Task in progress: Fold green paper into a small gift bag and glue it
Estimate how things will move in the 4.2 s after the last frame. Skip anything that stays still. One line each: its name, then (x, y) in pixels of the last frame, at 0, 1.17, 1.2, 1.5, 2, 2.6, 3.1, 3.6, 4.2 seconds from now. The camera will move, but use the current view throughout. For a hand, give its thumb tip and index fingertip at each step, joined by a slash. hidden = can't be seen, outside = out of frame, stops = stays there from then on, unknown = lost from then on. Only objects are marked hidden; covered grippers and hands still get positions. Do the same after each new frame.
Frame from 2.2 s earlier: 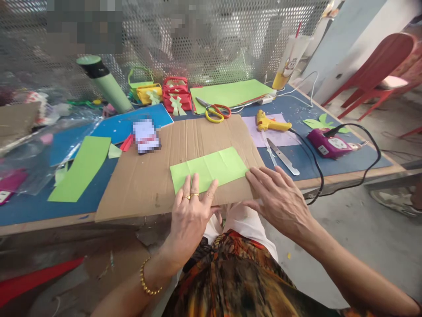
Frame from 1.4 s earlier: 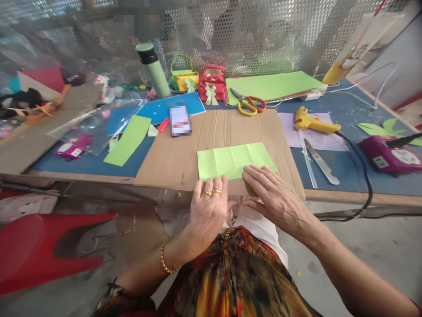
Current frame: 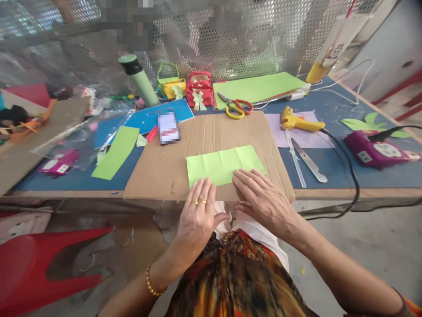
left hand: (229, 211)/(217, 182) (236, 213)/(233, 178) (236, 213)/(234, 178) (236, 211)/(234, 178) (216, 214)/(204, 185) (197, 184)/(200, 190) (224, 181)/(223, 184) (202, 178)/(205, 183) (203, 176)/(200, 183)
right hand: (233, 205)/(229, 180) (265, 195)/(273, 172) (261, 194)/(269, 169) (236, 208)/(237, 175) (246, 204)/(246, 176) (261, 182)/(261, 191) (255, 177)/(260, 185) (255, 175)/(254, 182) (251, 171)/(254, 177)

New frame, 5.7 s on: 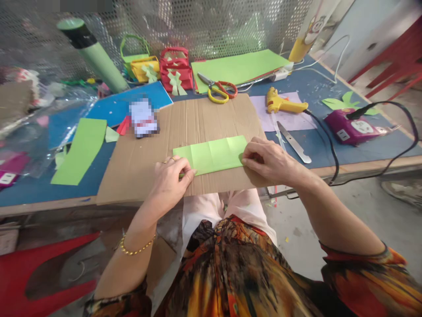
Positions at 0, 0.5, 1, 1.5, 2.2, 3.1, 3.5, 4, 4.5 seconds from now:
left hand: (191, 170)/(186, 178) (190, 170)/(185, 178) (190, 170)/(186, 177) (191, 170)/(186, 177) (183, 172)/(180, 178) (187, 179)/(194, 179) (189, 189)/(193, 176) (189, 189)/(203, 172) (190, 185)/(218, 169)
right hand: (244, 158)/(246, 163) (245, 159)/(247, 162) (250, 158)/(247, 159) (239, 171)/(223, 169) (240, 171)/(225, 172) (239, 171)/(225, 171) stops

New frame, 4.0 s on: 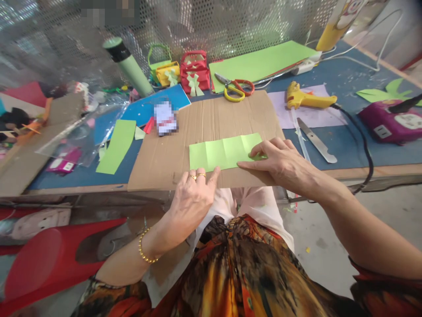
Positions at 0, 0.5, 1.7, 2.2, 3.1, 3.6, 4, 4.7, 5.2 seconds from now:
left hand: (203, 182)/(216, 167) (203, 179)/(231, 165) (200, 178)/(225, 167) (201, 177)/(226, 166) (203, 179)/(226, 167) (203, 180)/(222, 166) (189, 185)/(193, 173) (201, 182)/(203, 170) (211, 181)/(215, 170)
right hand: (254, 168)/(238, 166) (252, 170)/(236, 165) (238, 195)/(233, 168) (261, 183)/(260, 162) (260, 185)/(270, 169) (223, 197)/(225, 169) (226, 193)/(229, 168) (226, 190)/(222, 172) (224, 191)/(223, 172)

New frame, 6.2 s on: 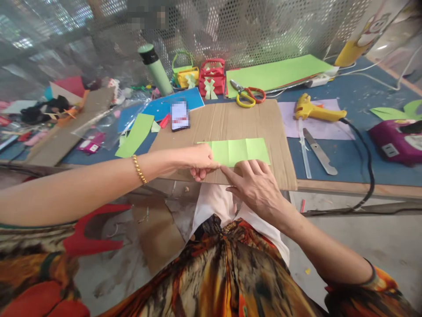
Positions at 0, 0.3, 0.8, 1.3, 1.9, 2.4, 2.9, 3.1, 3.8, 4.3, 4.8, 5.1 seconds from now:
left hand: (217, 171)/(208, 174) (216, 173)/(207, 172) (209, 172)/(200, 172) (200, 174)/(188, 173) (218, 161)/(215, 164) (220, 163)/(220, 165) (216, 162)/(222, 164) (216, 163)/(222, 164) (215, 163)/(220, 164) stops
right hand: (228, 186)/(224, 168) (229, 184)/(224, 169) (229, 184)/(224, 169) (230, 184)/(224, 168) (228, 185)/(223, 168) (238, 172)/(246, 172) (227, 164)/(239, 172) (222, 166)/(236, 171) (235, 167)/(240, 171) (251, 167)/(259, 170) (268, 168)/(279, 170) (281, 150)/(285, 158)

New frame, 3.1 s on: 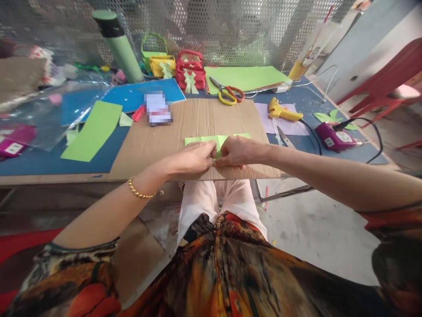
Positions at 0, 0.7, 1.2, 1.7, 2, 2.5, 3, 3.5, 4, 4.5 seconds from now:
creased green paper rectangle: (218, 147) (219, 148) (218, 147) (218, 147) (219, 147) (220, 147) (220, 148) (219, 147) (236, 141) (225, 151)
left hand: (209, 160)/(214, 160) (208, 159)/(213, 160) (208, 159)/(212, 160) (207, 160)/(210, 160) (207, 159)/(211, 160) (206, 159)/(211, 161) (247, 180)/(237, 153) (246, 178)/(238, 151) (243, 183)/(239, 161) (242, 183)/(239, 168)
right hand: (215, 162)/(230, 166) (227, 162)/(235, 165) (241, 161)/(251, 163) (255, 161)/(266, 162) (266, 144)/(269, 151) (238, 193)/(238, 162) (233, 183)/(235, 159) (242, 179)/(245, 155) (244, 181)/(247, 168) (257, 175)/(245, 174)

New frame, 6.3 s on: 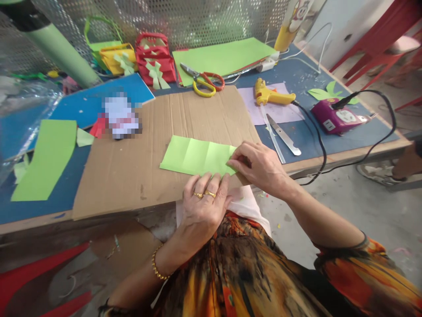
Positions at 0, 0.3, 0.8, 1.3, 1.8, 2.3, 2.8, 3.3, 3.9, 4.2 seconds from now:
left hand: (229, 193)/(228, 175) (231, 191)/(228, 177) (233, 191)/(227, 176) (234, 191)/(227, 175) (229, 189)/(227, 175) (238, 188)/(230, 173) (242, 189)/(231, 172) (238, 188)/(230, 171) (234, 188)/(229, 171) (232, 191)/(229, 175)
right hand: (228, 160)/(234, 164) (229, 160)/(235, 163) (251, 163)/(247, 163) (230, 190)/(231, 168) (231, 189)/(231, 168) (233, 192)/(230, 168) (245, 189)/(242, 163) (241, 189)/(248, 158) (236, 196)/(236, 169) (230, 197)/(230, 175)

